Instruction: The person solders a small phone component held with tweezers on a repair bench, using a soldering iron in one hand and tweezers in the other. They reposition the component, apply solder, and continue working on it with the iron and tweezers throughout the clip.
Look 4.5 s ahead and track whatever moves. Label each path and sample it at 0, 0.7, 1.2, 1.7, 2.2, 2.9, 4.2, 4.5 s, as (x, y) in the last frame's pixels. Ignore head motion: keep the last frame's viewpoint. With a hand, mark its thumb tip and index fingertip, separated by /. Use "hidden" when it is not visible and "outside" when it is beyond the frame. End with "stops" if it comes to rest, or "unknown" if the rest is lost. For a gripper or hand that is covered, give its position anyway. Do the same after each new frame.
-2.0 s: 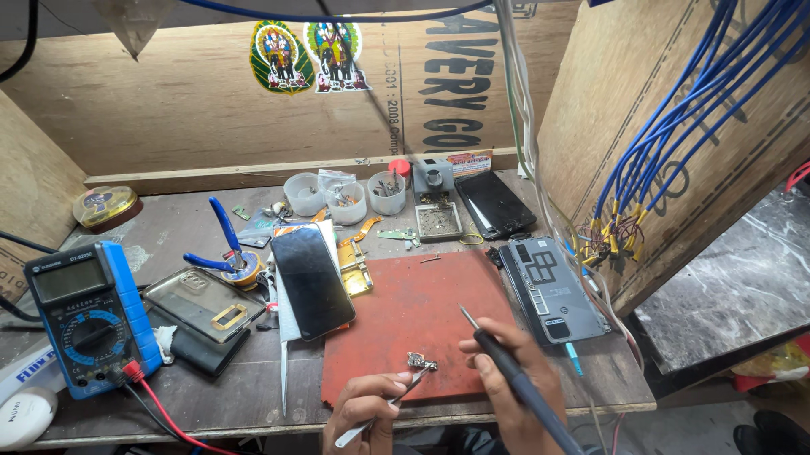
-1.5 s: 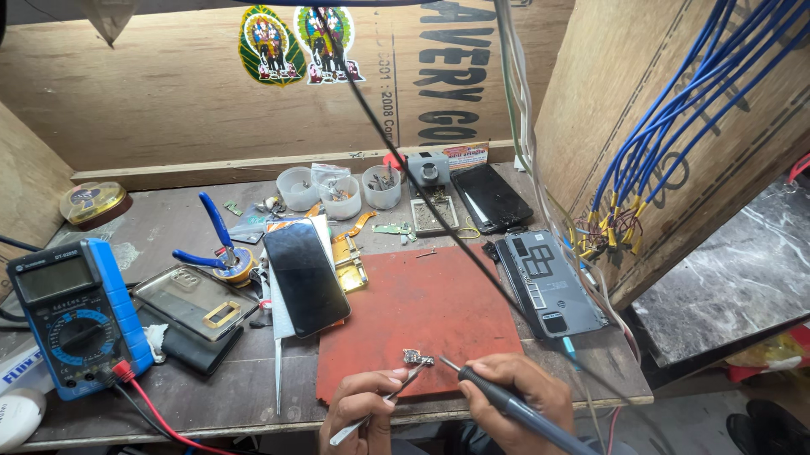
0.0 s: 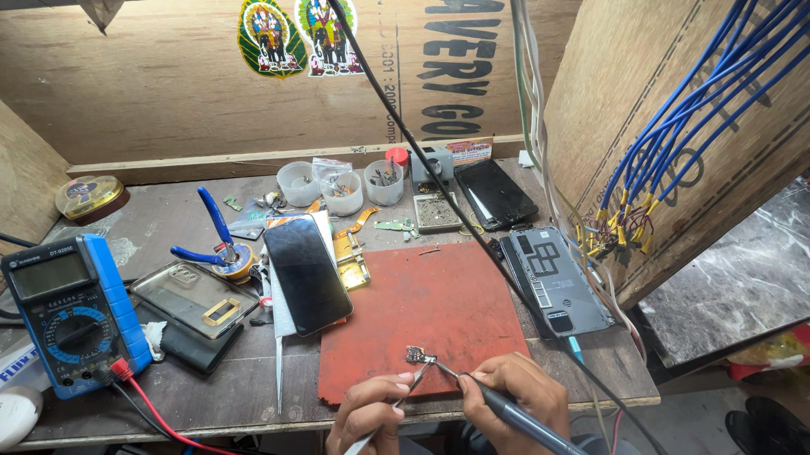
metal tweezers: (390, 412) (412, 401) stops
left hand: (404, 405)/(397, 410) (420, 421)/(404, 428) (423, 430)/(409, 429) (421, 437)/(406, 433) (422, 441)/(408, 434) (422, 436)/(409, 431) (415, 425)/(408, 428) (420, 431)/(410, 430)
right hand: (467, 381)/(484, 390) (466, 378)/(485, 392) (466, 379)/(483, 390) (466, 377)/(484, 388) (462, 375)/(480, 380) (456, 368)/(473, 378) stops

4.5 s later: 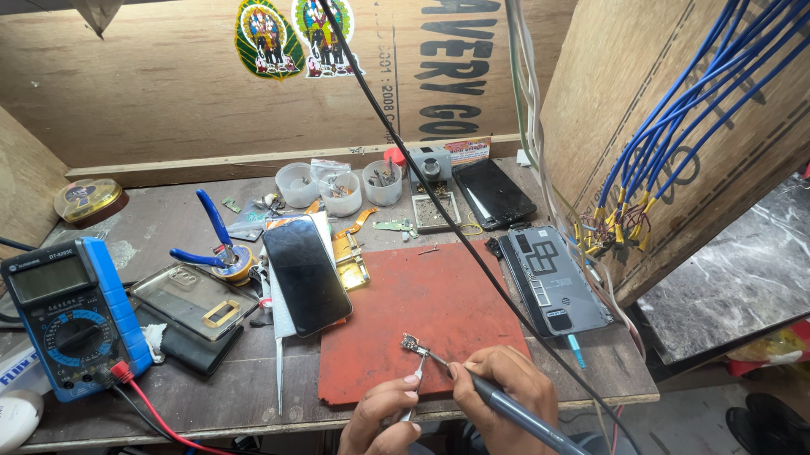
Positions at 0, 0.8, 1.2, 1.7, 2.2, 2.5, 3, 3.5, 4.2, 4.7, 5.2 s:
metal tweezers: (410, 397) (409, 395) (404, 397) (399, 403) (403, 400) (396, 405) (390, 406) (384, 404) (381, 402) stops
left hand: (421, 430)/(411, 429) (424, 435)/(410, 432) (416, 423)/(403, 426) (410, 416)/(400, 419) (406, 409)/(405, 420) (402, 397)/(399, 414) (402, 394)/(397, 405) (393, 393)/(392, 400) (389, 390)/(387, 397) stops

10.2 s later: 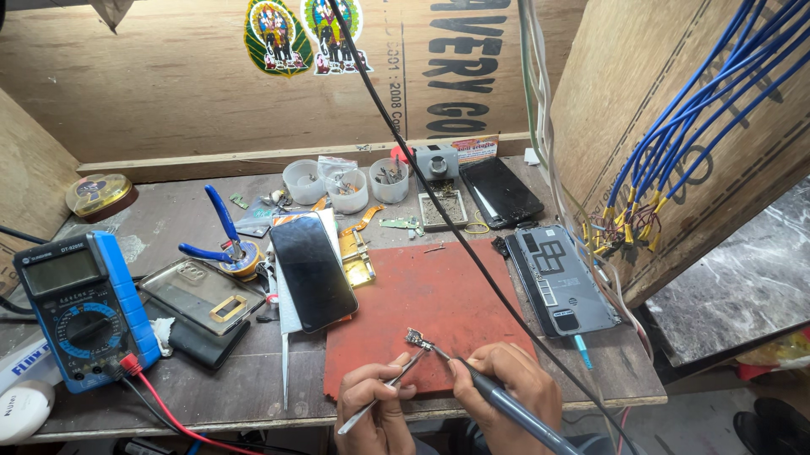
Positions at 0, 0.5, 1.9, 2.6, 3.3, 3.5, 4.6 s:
grey-blue soldering iron: (501, 398) (503, 398) (522, 395) (520, 395) (519, 394) (519, 394) (531, 387)
metal tweezers: (381, 392) (377, 388) hidden hidden hidden hidden (393, 335)
left hand: (389, 379)/(391, 388) (387, 379)/(382, 382) (466, 444)/(461, 431) outside/(488, 433) outside/(494, 422) (485, 443)/(485, 403) (415, 357)/(413, 313)
right hand: (455, 365)/(478, 376) (459, 365)/(478, 375) (470, 359)/(484, 363) (469, 359)/(480, 360) (470, 359)/(481, 364) (470, 359)/(482, 362) (481, 352)/(493, 349)

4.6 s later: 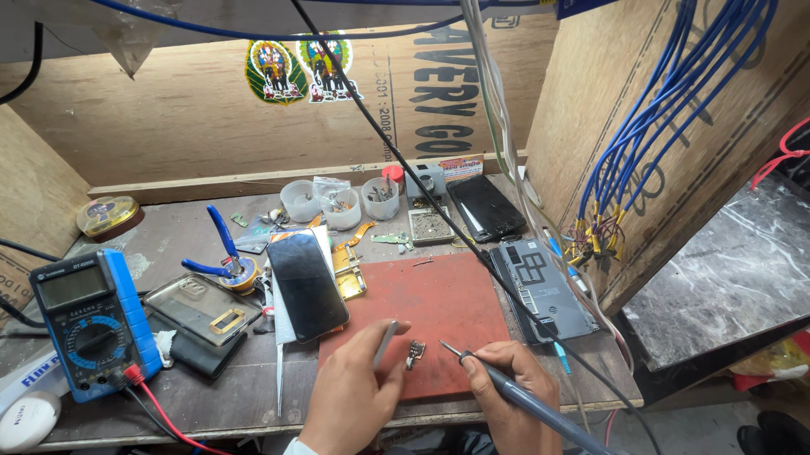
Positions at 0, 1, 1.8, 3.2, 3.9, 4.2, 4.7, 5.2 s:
grey-blue soldering iron: (516, 396) (500, 378) (500, 371) (504, 359) (485, 370) (458, 371) stops
metal tweezers: (383, 346) (336, 331) (323, 377) (329, 339) (331, 338) (337, 338) (345, 328) (345, 322)
left hand: (405, 367)/(403, 325) (344, 338)/(351, 339) (307, 371)/(310, 350) (318, 340)/(327, 330) (346, 341)/(312, 309) (350, 340)/(308, 300) (356, 337)/(328, 294) (354, 332)/(346, 296)
right hand: (469, 362)/(481, 359) (449, 349)/(461, 348) (446, 345)/(457, 347) (451, 332)/(460, 326) (438, 348)/(435, 318) (427, 358)/(417, 326) stops

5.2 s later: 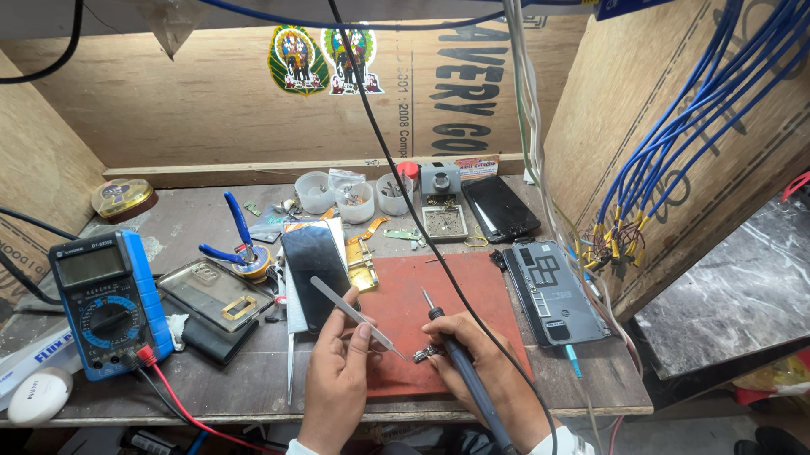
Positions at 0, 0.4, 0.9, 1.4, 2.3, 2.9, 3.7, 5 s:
left hand: (366, 326)/(358, 290) (366, 327)/(358, 290) (368, 324)/(357, 286) (371, 324)/(360, 286) (364, 321)/(356, 284) (365, 322)/(358, 285) (363, 328)/(363, 294) (374, 331)/(377, 307)

